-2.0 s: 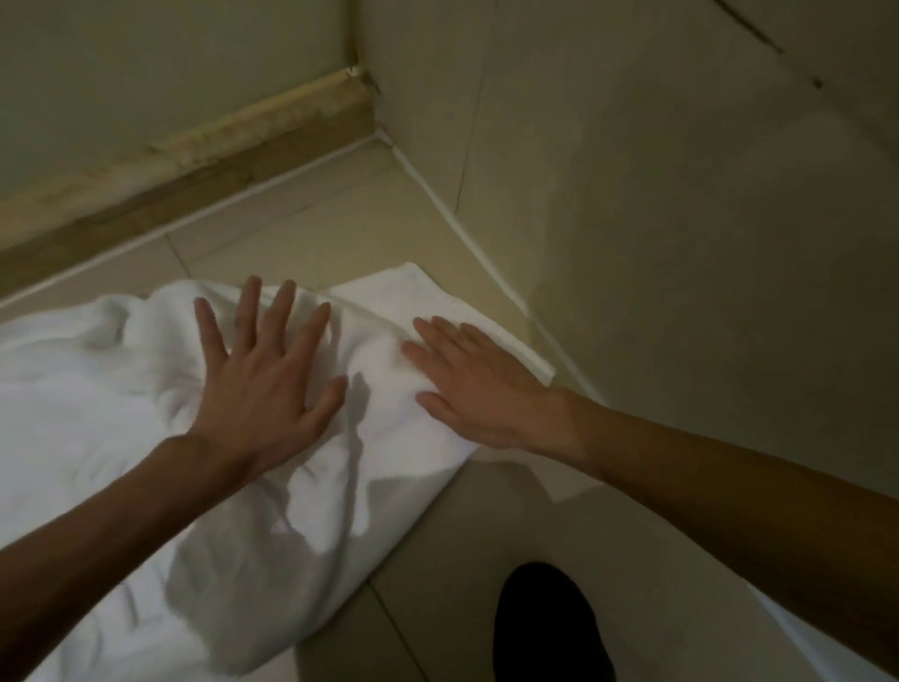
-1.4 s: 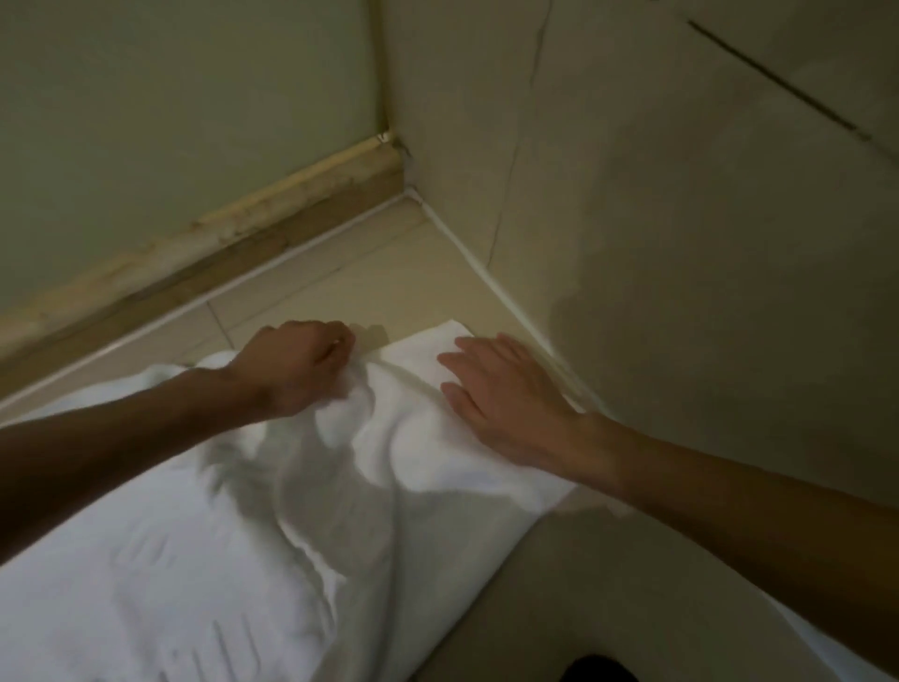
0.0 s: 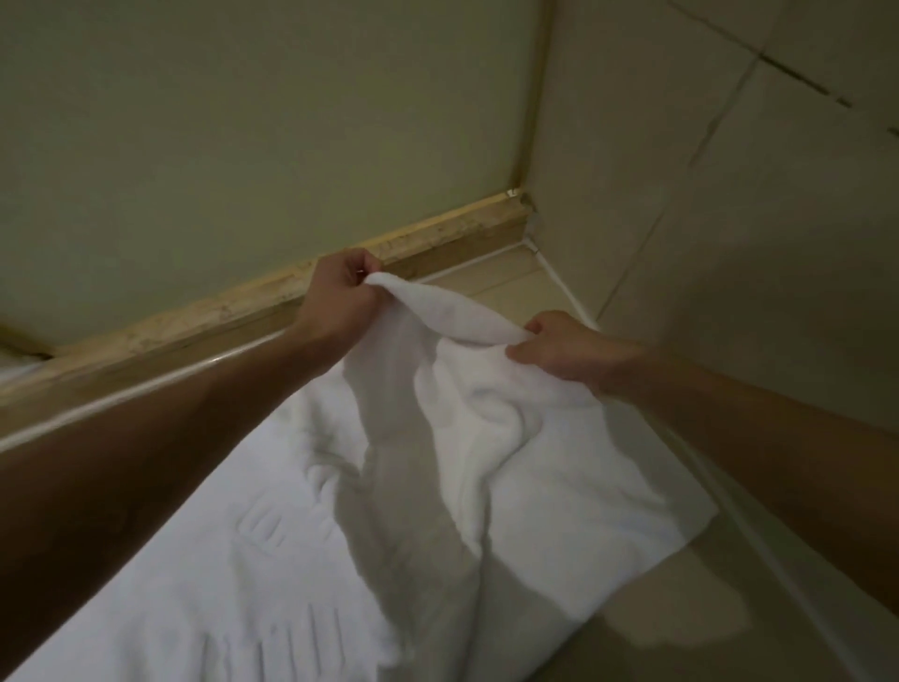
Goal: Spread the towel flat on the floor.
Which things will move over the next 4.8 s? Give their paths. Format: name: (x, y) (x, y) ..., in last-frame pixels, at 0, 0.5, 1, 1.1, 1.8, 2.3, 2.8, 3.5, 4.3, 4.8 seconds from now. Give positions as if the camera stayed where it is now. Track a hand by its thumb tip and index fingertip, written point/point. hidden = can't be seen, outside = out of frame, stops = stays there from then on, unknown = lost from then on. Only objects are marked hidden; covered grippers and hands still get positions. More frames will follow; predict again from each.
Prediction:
white towel: (337, 541) (370, 501) (390, 482) (390, 482) (394, 484) (379, 486) (348, 519) (346, 499) (349, 497) (335, 523)
left hand: (375, 290)/(383, 287) (442, 353)/(435, 279) (469, 379)/(456, 319) (470, 380)/(458, 320) (457, 375)/(440, 320) (439, 357)/(427, 310) (341, 394)/(337, 352) (333, 373)/(311, 330) (250, 434)/(207, 394) (184, 519)/(153, 486)
right hand: (503, 348)/(517, 352) (547, 278)/(557, 273) (540, 278)/(524, 231) (544, 275)/(538, 222) (483, 373)/(493, 316) (518, 363)/(509, 304) (361, 396)/(355, 340) (381, 387)/(387, 335) (357, 407)/(363, 352) (263, 495)/(264, 431)

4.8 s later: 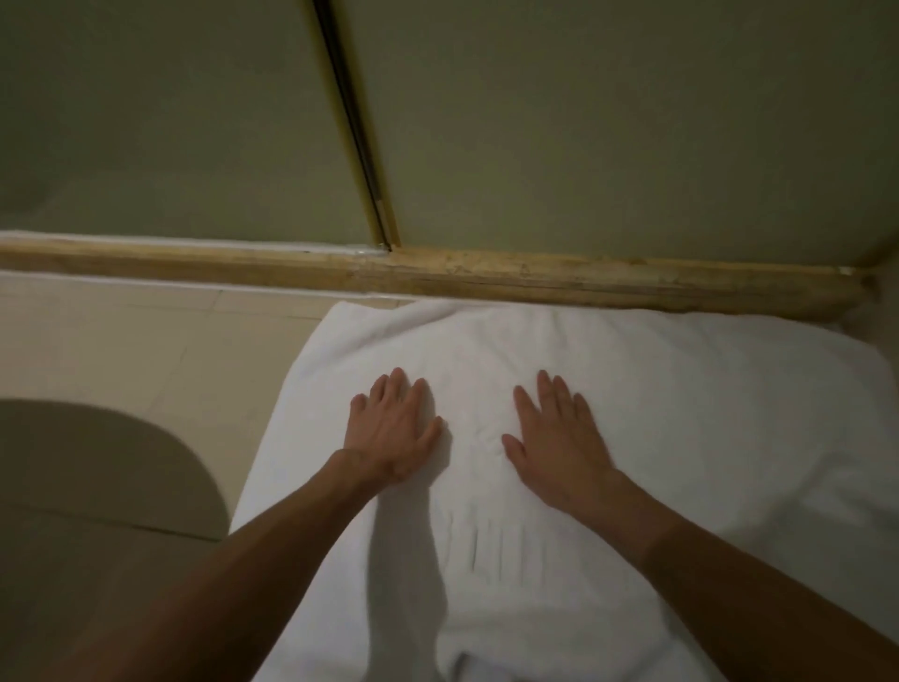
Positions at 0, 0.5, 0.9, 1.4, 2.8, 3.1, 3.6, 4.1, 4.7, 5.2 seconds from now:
white towel: (548, 485) (525, 456) (510, 448) (515, 450) (566, 486) (556, 481) (566, 486) (559, 492) (537, 496) (550, 496)
left hand: (439, 413)/(419, 376) (391, 344)/(372, 308) (385, 334)/(364, 302) (390, 324)/(361, 296) (386, 609)/(355, 533) (363, 600)/(343, 527) (442, 622)/(421, 533) (438, 642)/(418, 545) (592, 646)/(577, 542) (749, 663)/(730, 554)
right hand: (504, 429)/(519, 378) (426, 384)/(427, 339) (419, 384)/(424, 339) (426, 370)/(437, 325) (463, 627)/(468, 543) (453, 628)/(455, 542) (476, 652)/(476, 557) (476, 662)/(476, 558) (596, 626)/(597, 559) (786, 666)/(821, 599)

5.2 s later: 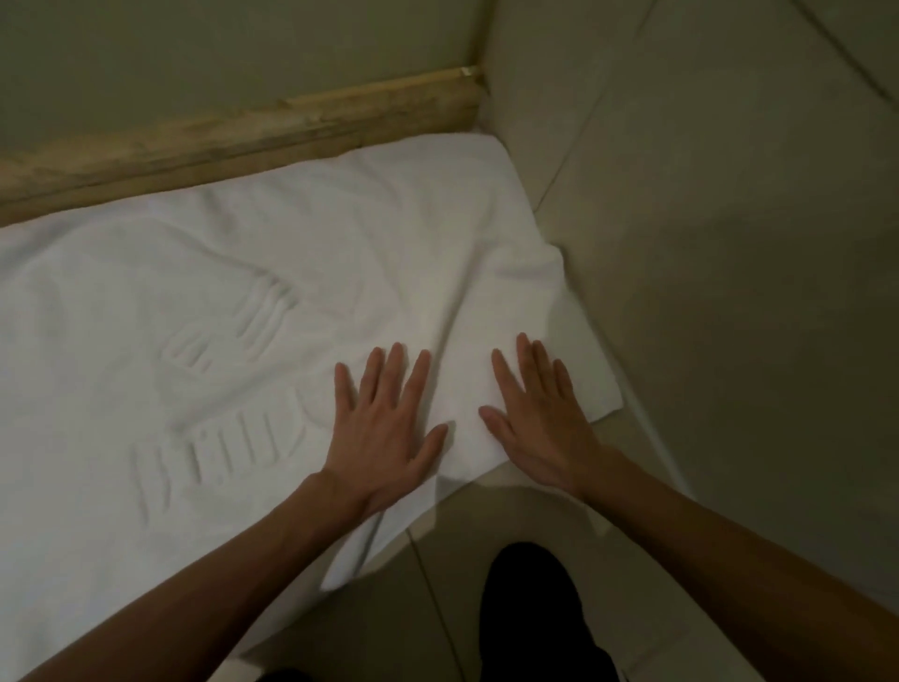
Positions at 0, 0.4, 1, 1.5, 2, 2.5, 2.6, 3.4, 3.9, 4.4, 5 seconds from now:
white towel: (260, 380) (280, 367) (300, 373) (299, 374) (293, 370) (308, 336) (320, 328) (349, 272) (356, 294) (356, 281) (350, 283)
left hand: (445, 419)/(423, 350) (435, 419)/(421, 358) (494, 429)/(496, 363) (496, 418)/(494, 352) (497, 396)/(493, 335) (470, 278)/(465, 218) (462, 254)/(456, 199) (455, 212)/(448, 169) (444, 172)/(447, 141) (434, 176)/(444, 156) (480, 222)/(467, 173)
right hand: (483, 405)/(497, 349) (522, 425)/(538, 366) (526, 405)/(545, 351) (534, 397)/(553, 345) (509, 366)/(526, 320) (486, 284)/(494, 248) (483, 267)/(490, 236) (454, 198)/(454, 162) (457, 226)/(457, 196) (463, 172)/(455, 139) (447, 178)/(448, 149)

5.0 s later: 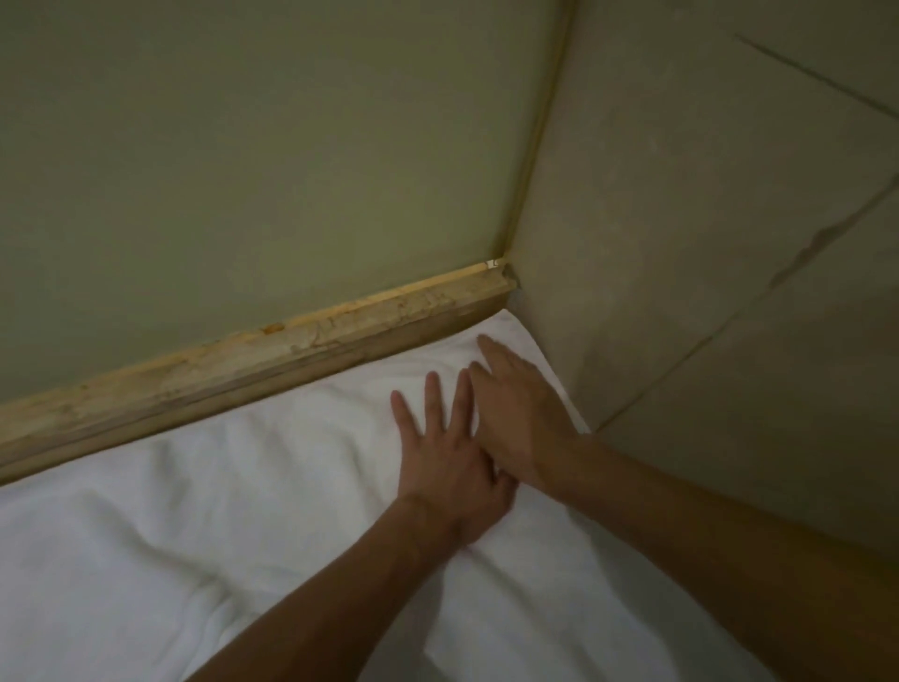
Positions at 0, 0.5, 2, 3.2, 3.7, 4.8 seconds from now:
white towel: (344, 562) (343, 563) outside outside outside outside
left hand: (524, 456)/(500, 384) (488, 441)/(457, 371) (247, 494)/(238, 423) outside outside outside/(195, 617)
right hand: (474, 393)/(474, 352) (465, 385)/(492, 348) (239, 516)/(236, 443) (218, 518)/(237, 441) (222, 520)/(236, 441) outside/(264, 602)

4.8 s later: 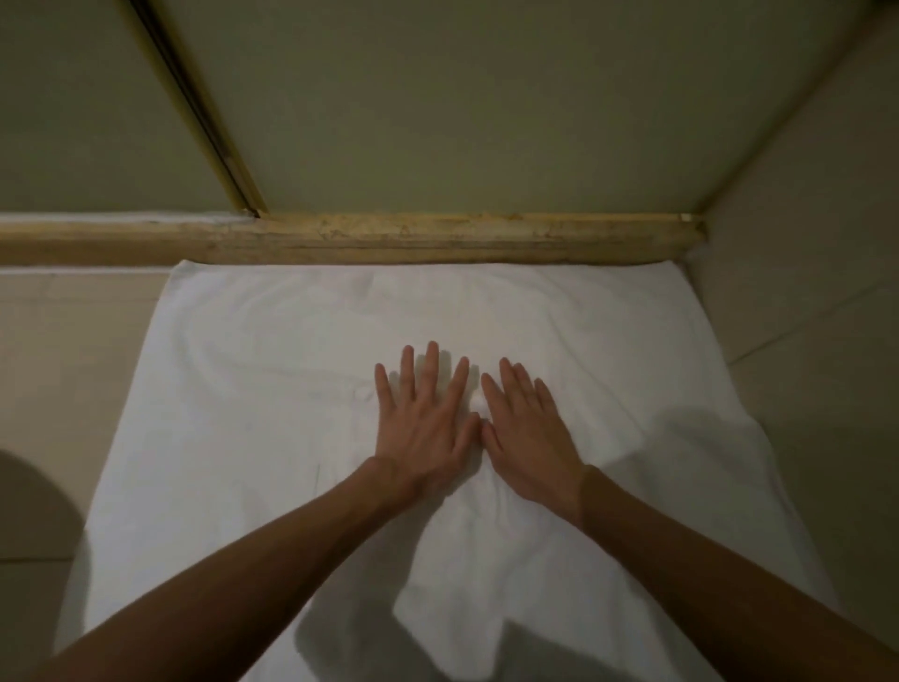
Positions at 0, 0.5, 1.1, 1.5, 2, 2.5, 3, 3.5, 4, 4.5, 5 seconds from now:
left hand: (478, 410)/(465, 354) (486, 416)/(475, 365) (307, 398)/(290, 355) (212, 399)/(186, 362) (293, 412)/(265, 365) (476, 567)/(464, 490) (430, 564)/(424, 496) (262, 546)/(252, 483) (173, 554)/(153, 496) (448, 620)/(430, 534) (444, 624)/(443, 546)
right hand: (481, 416)/(489, 369) (478, 424)/(486, 374) (474, 427)/(490, 376) (474, 427)/(489, 377) (475, 430)/(488, 378) (472, 541)/(481, 476) (470, 548)/(485, 482) (472, 546)/(485, 480) (472, 547)/(485, 481) (468, 605)/(478, 532) (467, 610)/(480, 537)

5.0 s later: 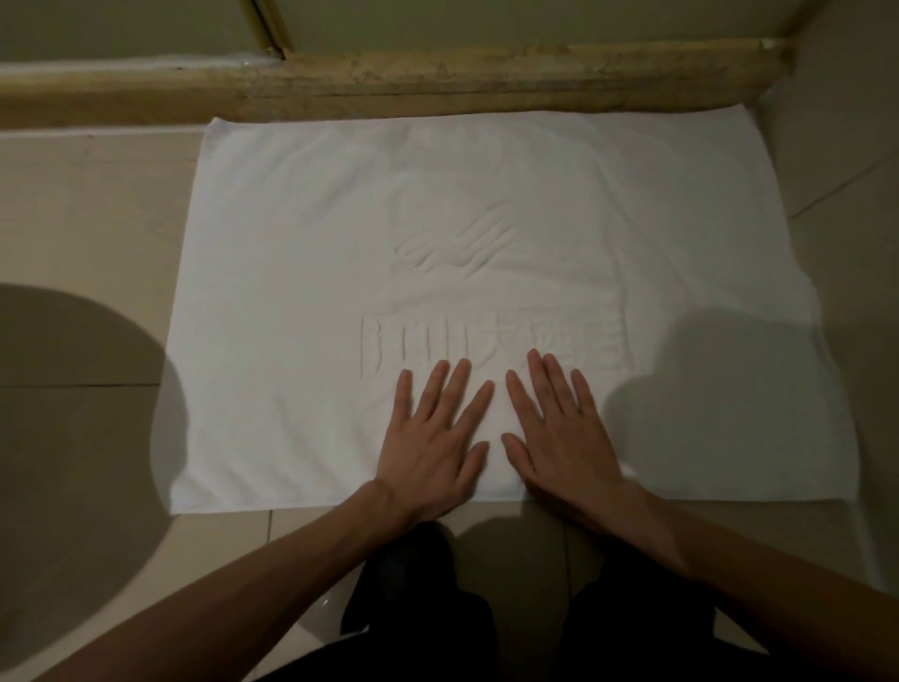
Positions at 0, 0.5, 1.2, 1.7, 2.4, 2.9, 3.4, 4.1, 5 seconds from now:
white towel: (492, 295) (499, 296) (499, 296) (494, 299) (482, 260) (488, 257) (511, 258) (520, 265) (518, 269)
left hand: (486, 439)/(484, 381) (355, 429)/(343, 373) (249, 438)/(224, 386) (367, 332)/(355, 276) (547, 167)/(536, 119) (543, 163)/(533, 118) stops
right hand: (506, 428)/(517, 377) (507, 428)/(520, 376) (508, 430)/(517, 376) (512, 375)/(523, 328) (539, 187)/(543, 128) (542, 163)/(553, 116) (596, 161)/(610, 117) (670, 154)/(694, 122) (675, 146)/(717, 116)

